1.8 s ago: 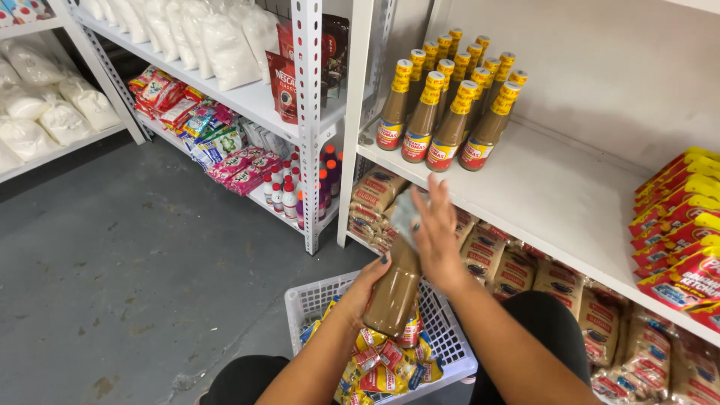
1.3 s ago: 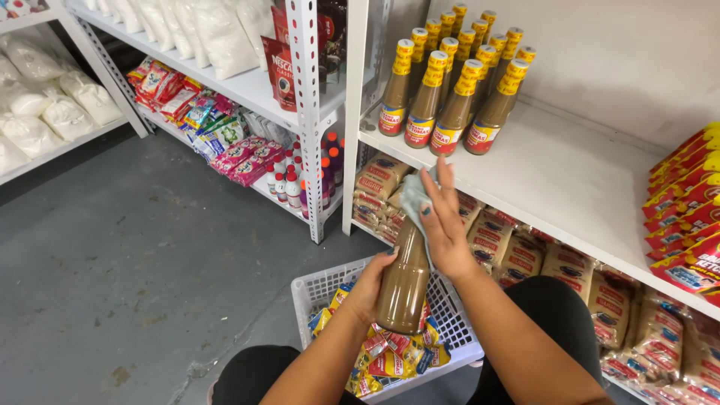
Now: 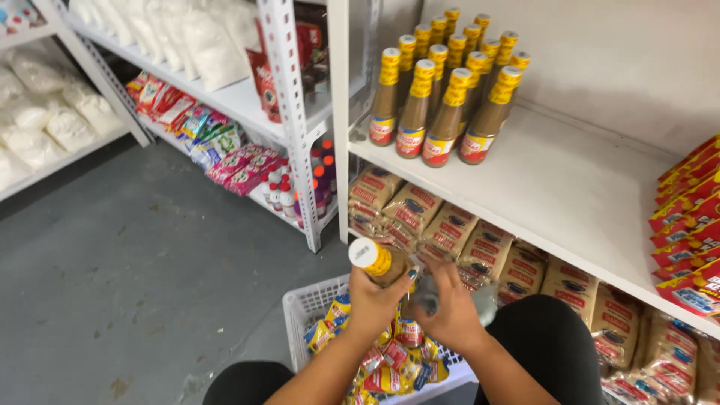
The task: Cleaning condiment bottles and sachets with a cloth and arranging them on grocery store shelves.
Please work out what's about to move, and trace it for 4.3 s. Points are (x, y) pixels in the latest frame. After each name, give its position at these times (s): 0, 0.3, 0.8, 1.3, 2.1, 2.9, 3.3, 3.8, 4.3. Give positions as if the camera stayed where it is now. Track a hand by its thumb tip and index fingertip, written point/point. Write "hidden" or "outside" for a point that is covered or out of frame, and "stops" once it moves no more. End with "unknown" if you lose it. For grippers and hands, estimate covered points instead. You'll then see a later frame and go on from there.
brown sauce bottle with yellow neck: (386, 270) (476, 185) (500, 128) (511, 112) hidden (466, 150) stops
brown sauce bottle with yellow neck: (408, 328) (408, 328) (408, 328) (408, 328) (408, 328) (400, 337) (408, 316) (398, 304) (400, 302)
grey cleaning cloth: (456, 299) (466, 256) (475, 230) (477, 218) (437, 245) (422, 313) (438, 274) (383, 337) (391, 331)
brown sauce bottle with yellow neck: (487, 120) (487, 120) (498, 116) (502, 109) hidden hidden hidden hidden hidden
left hand: (408, 279)/(388, 246) (482, 202)/(453, 176) (480, 162)/(461, 139) (472, 169)/(461, 141) (382, 320)/(377, 312) (414, 354)/(394, 349) (403, 334)/(404, 320) (378, 304)/(394, 312) (404, 317)/(394, 284)
right hand: (417, 306)/(424, 257) (457, 228)/(468, 195) (466, 187)/(482, 160) (475, 176)/(490, 151) (430, 244)/(434, 240) (440, 304)/(435, 301) (445, 257)/(442, 250) (382, 375)/(369, 334) (397, 353)/(401, 302)

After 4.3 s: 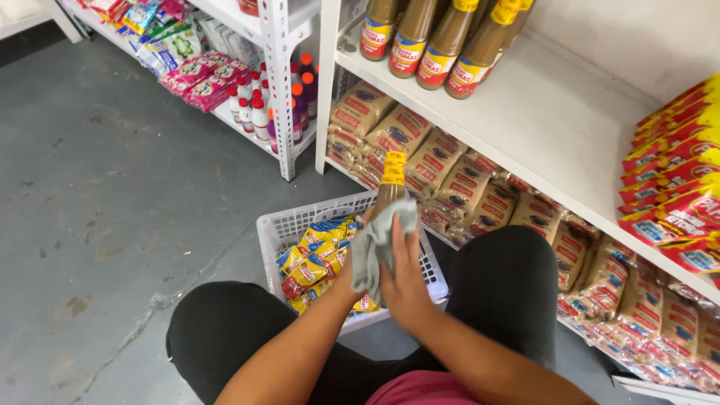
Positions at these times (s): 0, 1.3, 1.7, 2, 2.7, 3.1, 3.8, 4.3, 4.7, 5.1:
brown sauce bottle with yellow neck: (387, 219) (401, 230) (427, 244) (431, 227) (409, 232) (364, 247) (396, 265) (395, 254) stops
grey cleaning cloth: (379, 245) (398, 223) (430, 220) (465, 188) (399, 268) (387, 285) (416, 261) (400, 232) (404, 240) (409, 247)
left hand: (392, 232)/(382, 202) (396, 265)/(389, 243) (425, 286)/(389, 189) (417, 265)/(403, 233) (377, 228)/(361, 195) (397, 245)/(382, 238) (414, 258)/(408, 251) (407, 257)/(394, 239) (408, 259)/(396, 241) (407, 263)/(394, 245)
right hand: (383, 265)/(391, 218) (400, 228)/(434, 160) (428, 197)/(437, 186) (505, 162)/(465, 166) (385, 284)/(410, 222) (377, 303)/(374, 253) (409, 243)/(410, 251) (402, 219)/(390, 212) (402, 238)/(387, 217) (403, 250)/(390, 223)

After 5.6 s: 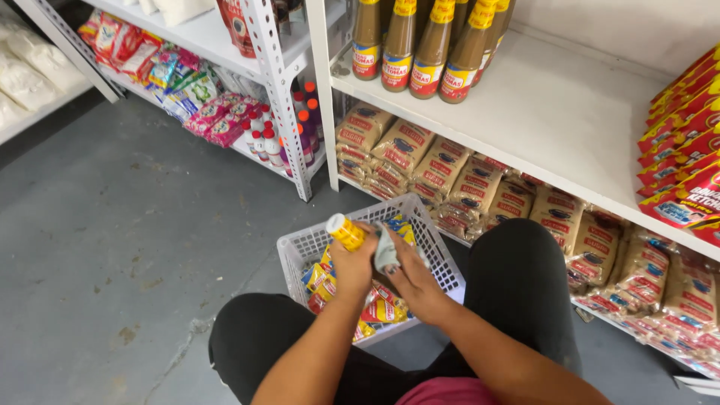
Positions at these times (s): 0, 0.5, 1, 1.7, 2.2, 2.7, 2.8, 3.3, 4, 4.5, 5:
brown sauce bottle with yellow neck: (364, 250) (350, 242) (403, 289) (384, 277) (377, 264) (381, 226) (384, 237) (386, 227) (401, 249) (349, 212) (431, 110)
grey cleaning cloth: (386, 250) (385, 276) (385, 254) (388, 268) (392, 279) (411, 254) (411, 255) (413, 242) (410, 218) (372, 257) (506, 204)
left hand: (378, 238)/(373, 232) (319, 215)/(328, 219) (372, 228)/(388, 234) (365, 221)/(377, 219) (352, 218)/(364, 221) (388, 229)/(376, 218) (383, 227)/(387, 225) (392, 243)/(384, 226) (397, 233)/(399, 246) (363, 249)/(370, 242) (461, 140)/(419, 115)
right hand: (392, 264)/(382, 231) (399, 239)/(398, 234) (377, 241)/(355, 226) (368, 235)/(385, 201) (377, 236)/(387, 223) (412, 224)/(406, 239) (413, 229)/(403, 239) (409, 237)/(413, 217) (401, 194)/(420, 172) (368, 280)/(376, 234) (453, 187)/(468, 140)

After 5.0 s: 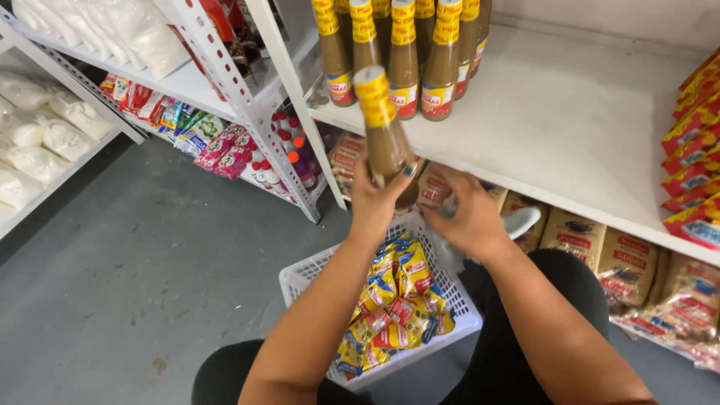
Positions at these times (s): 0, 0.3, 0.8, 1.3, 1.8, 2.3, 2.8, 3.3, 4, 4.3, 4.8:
brown sauce bottle with yellow neck: (387, 144) (416, 92) (421, 106) (429, 97) (432, 92) (432, 87) (422, 109) stops
grey cleaning cloth: (484, 231) (436, 195) (441, 190) (437, 183) (463, 163) (460, 155) (436, 191) (449, 334) outside (499, 399) (555, 369)
white plastic basket of sachets: (380, 301) (380, 301) (380, 301) (380, 301) (380, 301) (380, 301) (368, 297) (365, 321) (428, 326) (440, 333) (440, 333)
left hand: (421, 172)/(382, 147) (444, 117)/(406, 94) (427, 135)/(400, 100) (440, 125)/(408, 99) (445, 120)/(409, 95) (441, 112)/(408, 90) (323, 275)/(297, 266) (292, 320)/(270, 329) (382, 272)/(370, 261) (399, 286)/(388, 254) (447, 403)/(451, 384)
right hand: (426, 218)/(435, 167) (420, 147)/(438, 112) (430, 140)/(441, 112) (435, 134)/(444, 110) (475, 98)/(509, 66) (458, 89)/(487, 51) (421, 224)/(417, 219) (435, 314)/(437, 306) (488, 389)/(500, 390) (484, 372)/(498, 378) (510, 361)/(507, 351)

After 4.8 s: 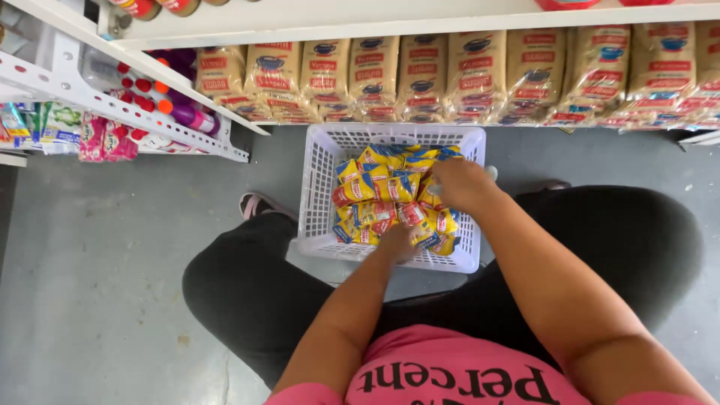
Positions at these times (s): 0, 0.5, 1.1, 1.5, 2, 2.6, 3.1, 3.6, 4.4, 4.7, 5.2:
grey cleaning cloth: (486, 175) (398, 199) (398, 173) (411, 131) (324, 158) (336, 132) (348, 127) (377, 128) (338, 133) (364, 98) (362, 105)
yellow Mang Tomas sauce sachet: (412, 223) (386, 231) (386, 217) (379, 159) (355, 118) (376, 131) (343, 132) (353, 149) (386, 113) (383, 157) (367, 145)
left hand: (422, 248)/(421, 232) (374, 229)/(375, 204) (383, 193)/(370, 181) (367, 147)/(375, 146) (302, 104)/(362, 97) (356, 126)/(381, 123) (308, 106)/(340, 96) (325, 115)/(319, 123) (324, 118)/(371, 107) (334, 118)/(384, 108) (332, 112)/(369, 101)
right hand: (446, 190)/(441, 183) (408, 188)/(404, 183) (411, 170)/(404, 159) (424, 121)/(423, 106) (333, 207)/(312, 153) (336, 182)/(315, 144) (348, 153)/(341, 111) (376, 136)/(357, 114) (348, 182)/(326, 145) (374, 95)/(357, 62) (367, 99)/(353, 65)

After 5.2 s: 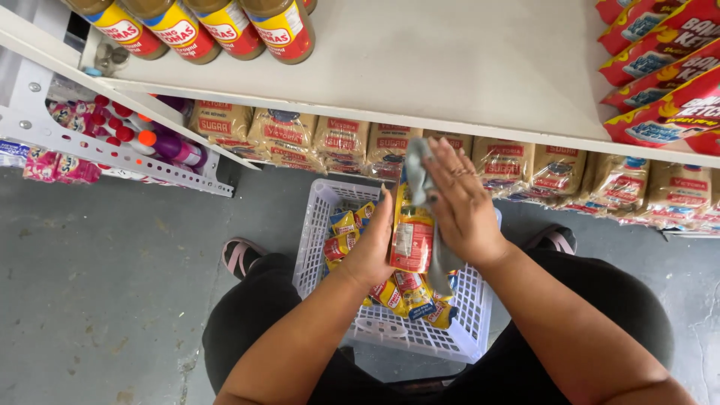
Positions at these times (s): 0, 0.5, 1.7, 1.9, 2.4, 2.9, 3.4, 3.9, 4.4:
grey cleaning cloth: (425, 197) (394, 216) (448, 131) (443, 63) (436, 6) outside (432, 138) (437, 280) (431, 263)
yellow Mang Tomas sauce sachet: (412, 228) (367, 189) outside outside outside outside hidden hidden hidden
left hand: (385, 191)/(419, 181) (355, 177)/(369, 175) outside outside outside outside (357, 194)/(355, 185) (381, 255)/(377, 241) (386, 243)/(388, 241)
right hand: (432, 191)/(425, 155) (404, 242)/(395, 212) (448, 32)/(460, 10) outside outside outside (473, 195)/(458, 157) (453, 263)/(431, 253) (451, 263)/(432, 258)

